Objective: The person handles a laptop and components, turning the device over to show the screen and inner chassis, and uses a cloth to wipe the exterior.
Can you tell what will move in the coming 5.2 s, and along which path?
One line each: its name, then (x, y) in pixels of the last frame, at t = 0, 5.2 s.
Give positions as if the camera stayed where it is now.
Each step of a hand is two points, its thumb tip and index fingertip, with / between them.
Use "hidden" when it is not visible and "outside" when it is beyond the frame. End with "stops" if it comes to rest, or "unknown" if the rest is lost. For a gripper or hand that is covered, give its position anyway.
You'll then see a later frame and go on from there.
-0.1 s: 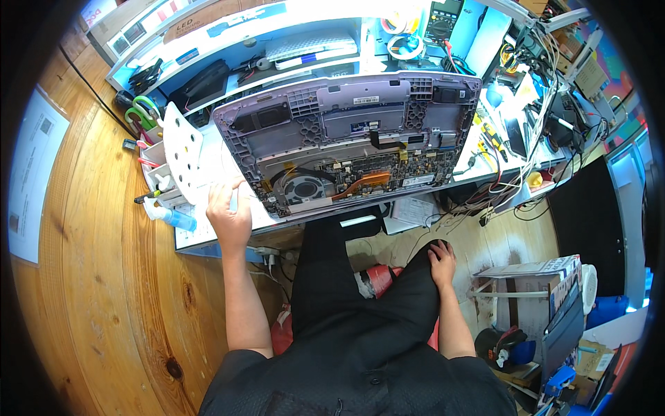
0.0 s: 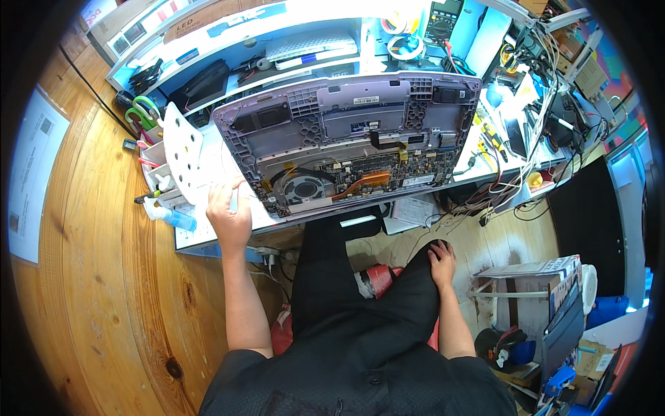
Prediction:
purple laptop with exposed internals: (348, 146) (343, 232)
left hand: (240, 191)/(241, 182) (238, 251)/(272, 210)
right hand: (430, 251)/(432, 246) (332, 306)/(324, 293)

